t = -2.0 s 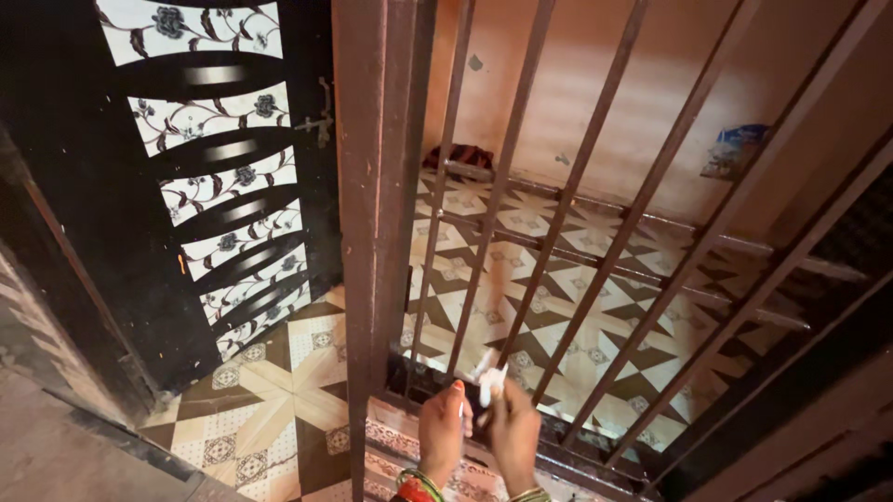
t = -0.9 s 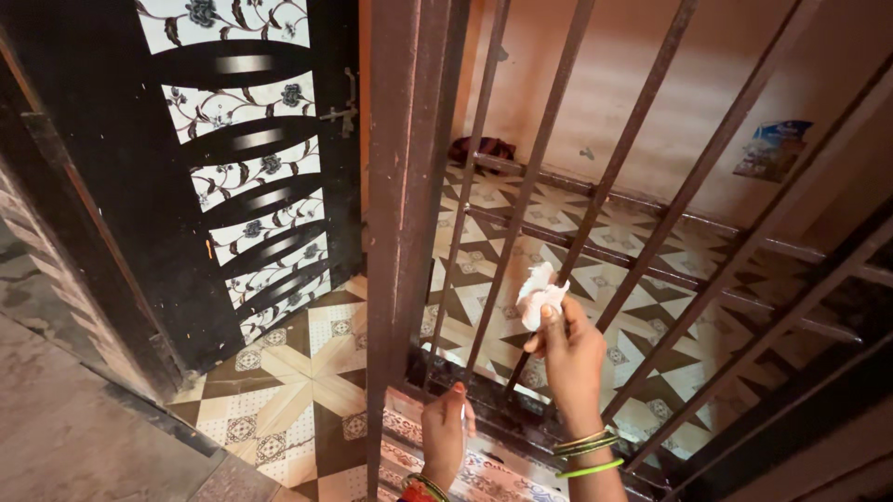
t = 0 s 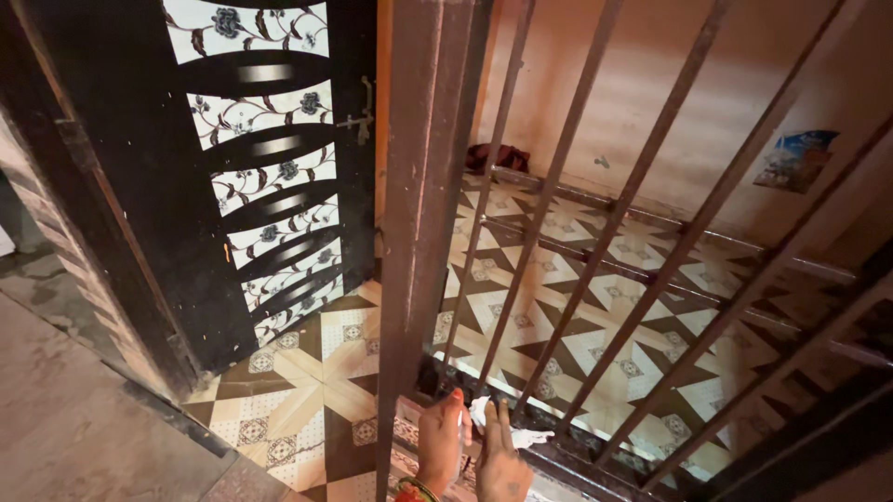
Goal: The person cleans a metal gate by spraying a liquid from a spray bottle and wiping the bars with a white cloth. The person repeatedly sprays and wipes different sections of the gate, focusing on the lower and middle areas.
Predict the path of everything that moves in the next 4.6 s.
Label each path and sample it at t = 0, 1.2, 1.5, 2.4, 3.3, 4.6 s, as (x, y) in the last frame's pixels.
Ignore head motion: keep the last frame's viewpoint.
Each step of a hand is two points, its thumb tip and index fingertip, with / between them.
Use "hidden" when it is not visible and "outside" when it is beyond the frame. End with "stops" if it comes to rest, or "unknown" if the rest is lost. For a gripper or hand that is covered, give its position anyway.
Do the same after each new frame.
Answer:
white cloth: (500, 424) (548, 308) (518, 390) (512, 380) (510, 413) (491, 431)
small white spray bottle: (460, 420) (471, 418) (468, 420) (480, 415) (463, 420) (452, 428)
left hand: (456, 395)/(467, 424) (471, 394)/(476, 426) (468, 396)/(473, 431) (478, 390)/(486, 423) (463, 394)/(469, 428) (451, 403)/(454, 434)
right hand: (488, 435)/(491, 401) (550, 322)/(562, 298) (513, 393)/(520, 379) (516, 384)/(521, 379) (482, 413)/(486, 399) (487, 450)/(482, 436)

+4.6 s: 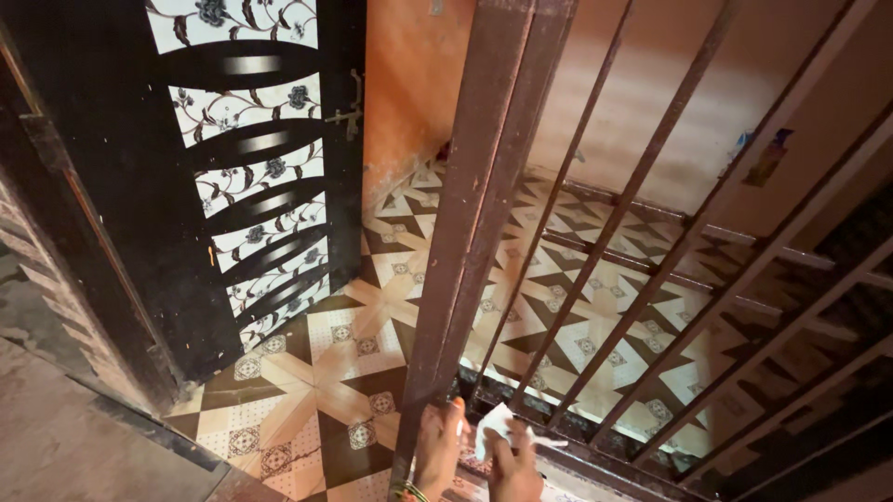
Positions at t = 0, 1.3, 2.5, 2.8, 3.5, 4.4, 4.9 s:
white cloth: (497, 428) (482, 426) (485, 424) (559, 457) (506, 430) (499, 442) (529, 444)
small white spray bottle: (459, 428) (457, 437) (461, 432) (477, 442) (470, 436) (483, 451) (474, 451)
left hand: (457, 403)/(461, 433) (454, 410)/(463, 428) (463, 407)/(466, 438) (478, 414)/(479, 449) (471, 406)/(475, 436) (483, 422)/(492, 451) (479, 422)/(480, 454)
right hand: (494, 447)/(489, 434) (498, 440)/(489, 412) (493, 437)/(495, 416) (548, 459)/(570, 438) (497, 445)/(496, 427) (500, 456)/(502, 419) (514, 444)/(530, 425)

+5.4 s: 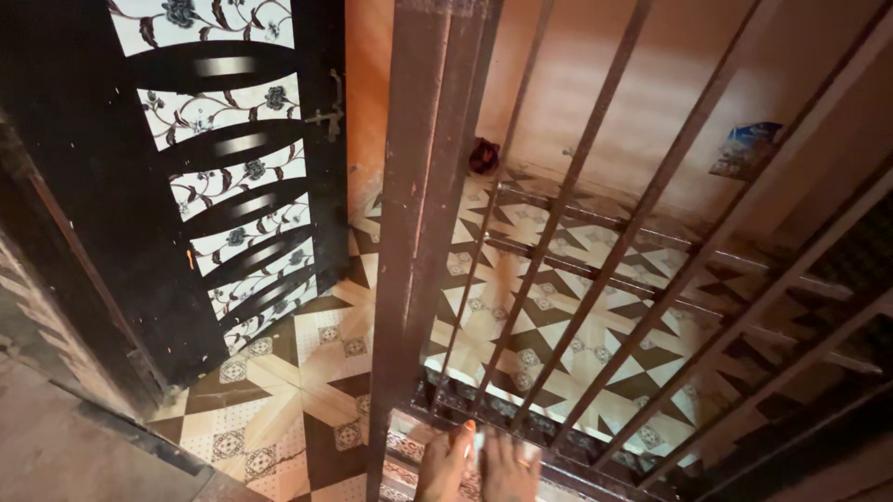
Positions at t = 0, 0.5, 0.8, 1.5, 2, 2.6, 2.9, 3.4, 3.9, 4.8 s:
white cloth: (488, 442) (543, 459) (448, 420) (548, 457) (470, 423) (573, 466) (486, 430) (592, 472) (521, 445) (577, 465)
small white spray bottle: (467, 452) (464, 455) (449, 452) (484, 456) (471, 459) (491, 464) (499, 470) (548, 485) (514, 481) (521, 478)
left hand: (469, 423)/(471, 452) (467, 427)/(467, 451) (451, 424)/(452, 452) (484, 426)/(485, 458) (471, 429)/(471, 455) (496, 432)/(493, 462) (502, 440)/(500, 476) (553, 451)/(549, 484) (513, 449)/(520, 477) (521, 449)/(524, 480)
right hand: (482, 454)/(493, 421) (524, 461)/(546, 436) (455, 434)/(454, 412) (538, 458)/(553, 432) (469, 439)/(468, 431) (564, 461)/(582, 439) (490, 443)/(498, 425) (589, 479)/(600, 448) (527, 457)/(531, 435) (571, 468)/(589, 433)

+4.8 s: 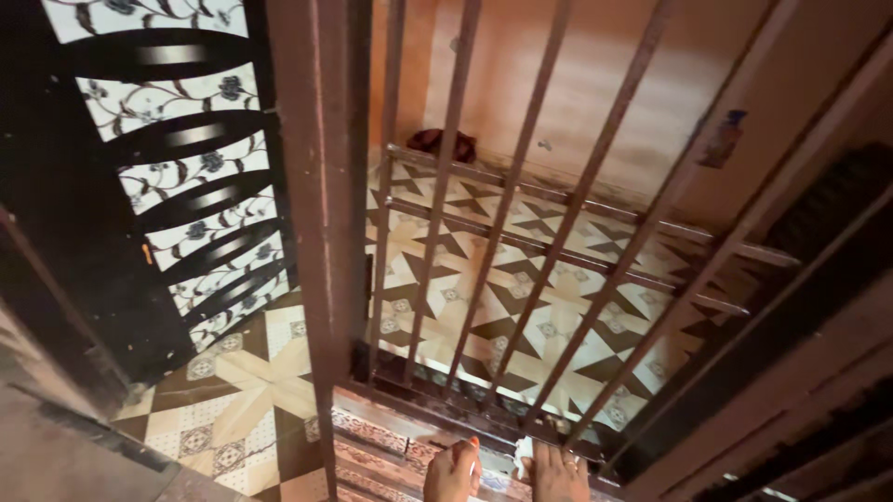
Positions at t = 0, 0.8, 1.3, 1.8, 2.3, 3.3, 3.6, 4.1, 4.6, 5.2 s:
white cloth: (530, 455) (528, 461) (412, 424) (438, 437) (420, 428) (474, 449) (397, 414) (472, 435) (513, 455) (428, 430)
small white spray bottle: (473, 470) (452, 462) (396, 470) (397, 451) (380, 457) (394, 448) (389, 453) (421, 450) (432, 456) (408, 455)
left hand: (473, 441)/(476, 472) (456, 433)/(453, 469) (399, 439)/(397, 473) (395, 420)/(401, 454) (380, 427)/(385, 457) (394, 418)/(399, 452) (390, 425)/(394, 452) (419, 417)/(425, 452) (432, 426)/(434, 459) (407, 423)/(410, 457)
right hand: (525, 457)/(541, 422) (520, 455)/(530, 423) (416, 433)/(422, 410) (429, 453)/(431, 413) (420, 438)/(429, 420) (470, 452)/(480, 423) (402, 424)/(401, 387) (472, 447)/(483, 422) (502, 458)/(511, 425) (432, 447)/(434, 409)

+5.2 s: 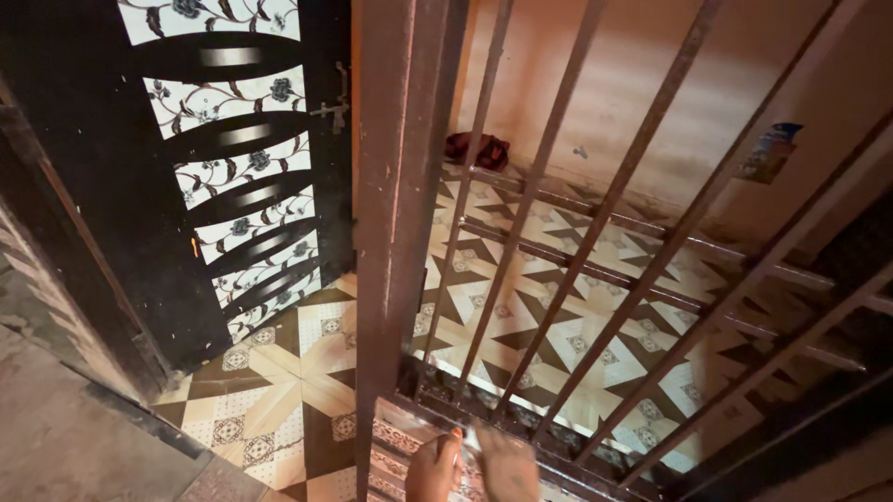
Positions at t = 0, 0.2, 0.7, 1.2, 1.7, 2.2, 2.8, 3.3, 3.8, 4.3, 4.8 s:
white cloth: (474, 438) (537, 468) (435, 418) (516, 464) (480, 439) (458, 436) (483, 436) (478, 429) (562, 465) (564, 473) (573, 469)
small white spray bottle: (456, 462) (453, 459) (432, 455) (457, 454) (445, 453) (446, 451) (440, 450) (464, 445) (499, 455) (547, 481) (551, 491)
left hand: (457, 430)/(458, 464) (455, 430)/(454, 463) (437, 426)/(435, 457) (460, 424)/(457, 459) (451, 424)/(449, 456) (449, 422)/(447, 453) (442, 419)/(443, 447) (463, 419)/(469, 441) (504, 427)/(501, 461) (552, 451)/(549, 485) (558, 458)/(553, 493)
right hand: (477, 456)/(482, 417) (522, 471)/(534, 429) (445, 433)/(446, 419) (511, 470)/(534, 441) (478, 449)/(495, 425) (455, 448)/(459, 413) (482, 447)/(493, 424) (478, 444)/(485, 425) (556, 469)/(573, 436) (565, 472)/(574, 457) (583, 462)/(591, 446)

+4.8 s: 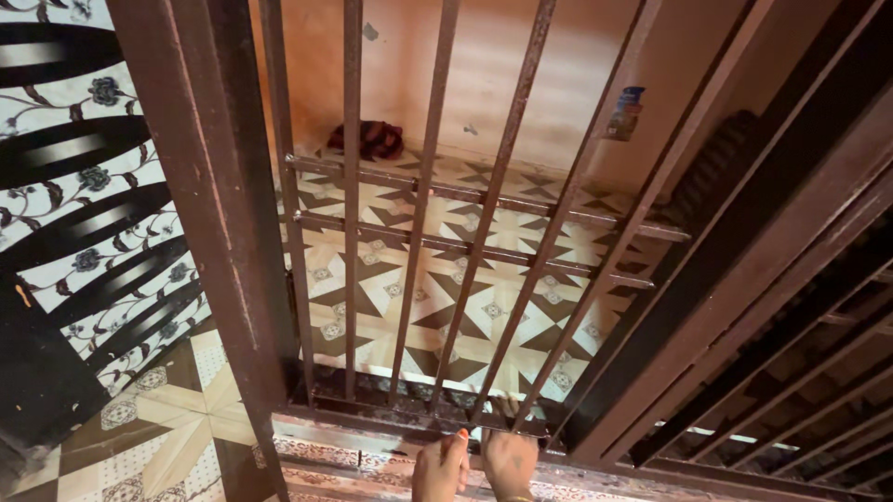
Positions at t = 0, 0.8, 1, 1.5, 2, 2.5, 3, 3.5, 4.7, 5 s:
white cloth: (481, 435) (500, 461) (532, 452) (543, 355) (503, 393) (539, 351) (512, 392) (511, 408) (510, 430) (594, 353)
small white spray bottle: (462, 464) (469, 471) (463, 467) (462, 454) (469, 443) (459, 443) (460, 457) (466, 463) (494, 450) (519, 435)
left hand: (463, 431)/(464, 465) (469, 439)/(470, 476) (463, 433)/(464, 468) (461, 425)/(466, 462) (467, 414)/(473, 450) (458, 412)/(465, 448) (459, 426)/(464, 462) (465, 431)/(470, 471) (492, 418)/(498, 454) (520, 405)/(522, 444)
right hand: (489, 426)/(494, 409) (504, 445)/(510, 421) (530, 437)/(538, 418) (555, 361)/(542, 351) (501, 391)/(517, 391) (541, 351)/(538, 352) (515, 389)/(514, 383) (511, 409)/(522, 387) (518, 441)/(512, 419) (595, 385)/(592, 354)

